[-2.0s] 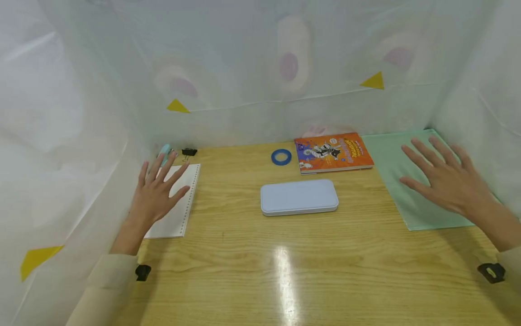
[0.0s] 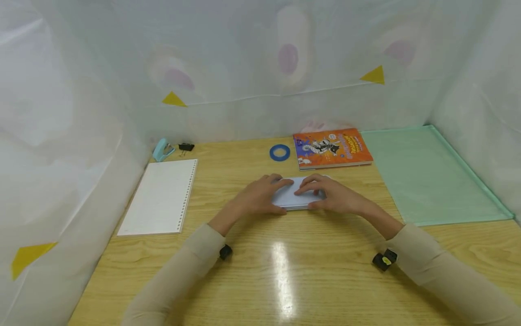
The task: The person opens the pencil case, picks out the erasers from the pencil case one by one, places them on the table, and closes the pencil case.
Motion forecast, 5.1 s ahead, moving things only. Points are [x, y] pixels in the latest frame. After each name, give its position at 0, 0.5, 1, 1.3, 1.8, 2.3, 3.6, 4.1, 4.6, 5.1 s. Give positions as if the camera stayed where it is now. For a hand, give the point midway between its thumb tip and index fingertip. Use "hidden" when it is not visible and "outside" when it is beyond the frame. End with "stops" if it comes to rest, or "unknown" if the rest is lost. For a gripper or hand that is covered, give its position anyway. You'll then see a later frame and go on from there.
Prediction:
light pink eraser: hidden hidden hidden hidden hidden hidden [310, 185] [309, 185] [323, 174] [342, 168]
left hand: [293, 197] [291, 187] [291, 182] [291, 183] [291, 191] [286, 192] [273, 192] stops
right hand: [304, 201] [300, 191] [299, 184] [299, 184] [313, 191] [321, 190] [325, 179] [309, 186] [325, 173] [347, 164]

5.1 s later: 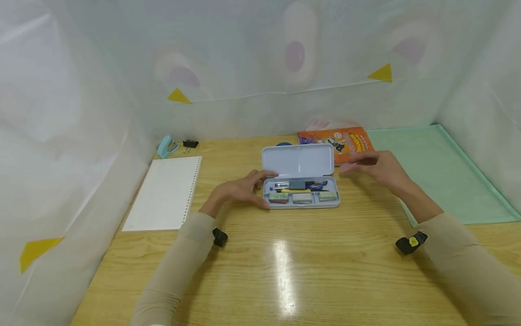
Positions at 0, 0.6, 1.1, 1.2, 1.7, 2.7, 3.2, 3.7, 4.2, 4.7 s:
pale green eraser: [327, 194] [327, 194] [327, 194] [327, 194] [327, 194] [341, 176] [361, 170] [364, 171] stops
right hand: [352, 164] [354, 168] [346, 173] [341, 176] [331, 191] [347, 174] [369, 166] [372, 168] [378, 162] [339, 189]

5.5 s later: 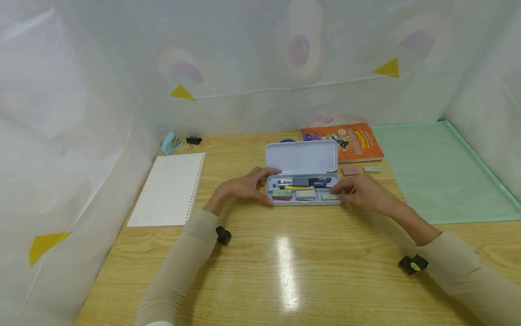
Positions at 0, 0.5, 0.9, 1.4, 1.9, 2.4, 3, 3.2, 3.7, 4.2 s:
cream eraser: [329, 196] [328, 197] [331, 194] [351, 172] [354, 177] stops
right hand: [337, 195] [334, 196] [335, 191] [355, 170] [358, 174] [357, 176] [365, 171] [351, 172] [312, 180] [306, 183]

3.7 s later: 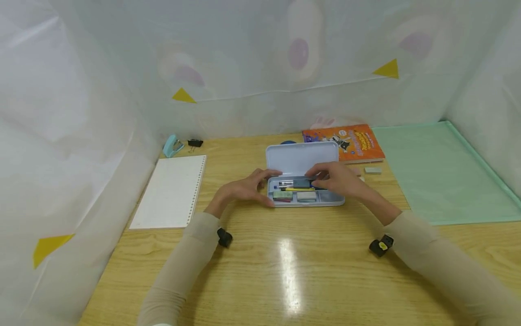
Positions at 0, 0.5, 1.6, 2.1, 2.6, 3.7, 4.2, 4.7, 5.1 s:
dark blue-grey eraser: [301, 183] [301, 183] [370, 176] [376, 178] stops
white eraser: [306, 196] [306, 196] [306, 196] [306, 196] [306, 196] [306, 196] [306, 195] [318, 193] [334, 184]
right hand: [313, 181] [307, 184] [376, 172] [384, 174] [389, 173] [320, 193] [311, 196] [320, 192] [340, 183]

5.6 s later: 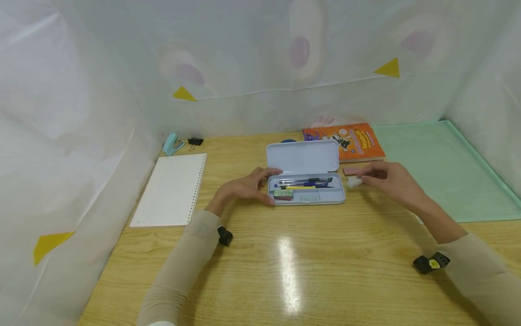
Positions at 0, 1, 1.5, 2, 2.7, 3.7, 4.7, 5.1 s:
light blue eraser: [309, 197] [309, 197] [309, 197] [309, 197] [308, 197] [365, 181] [382, 188] [386, 190]
right hand: [362, 178] [368, 184] [331, 190] [315, 198] [310, 196] [370, 177] [389, 183] [398, 181]

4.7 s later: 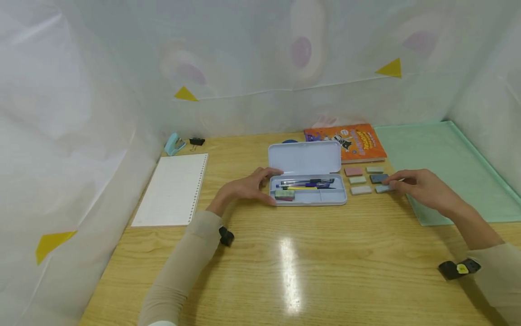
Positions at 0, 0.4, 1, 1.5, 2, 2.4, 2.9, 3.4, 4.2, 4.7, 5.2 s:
green patterned eraser: [285, 194] [285, 194] [285, 194] [285, 194] [284, 193] [285, 194] [288, 191] [291, 184] [360, 189] [361, 196] [363, 199]
right hand: [390, 183] [399, 182] [355, 182] [303, 189] [289, 193] [289, 195] [294, 190] [298, 181] [367, 187] [370, 195] [376, 197]

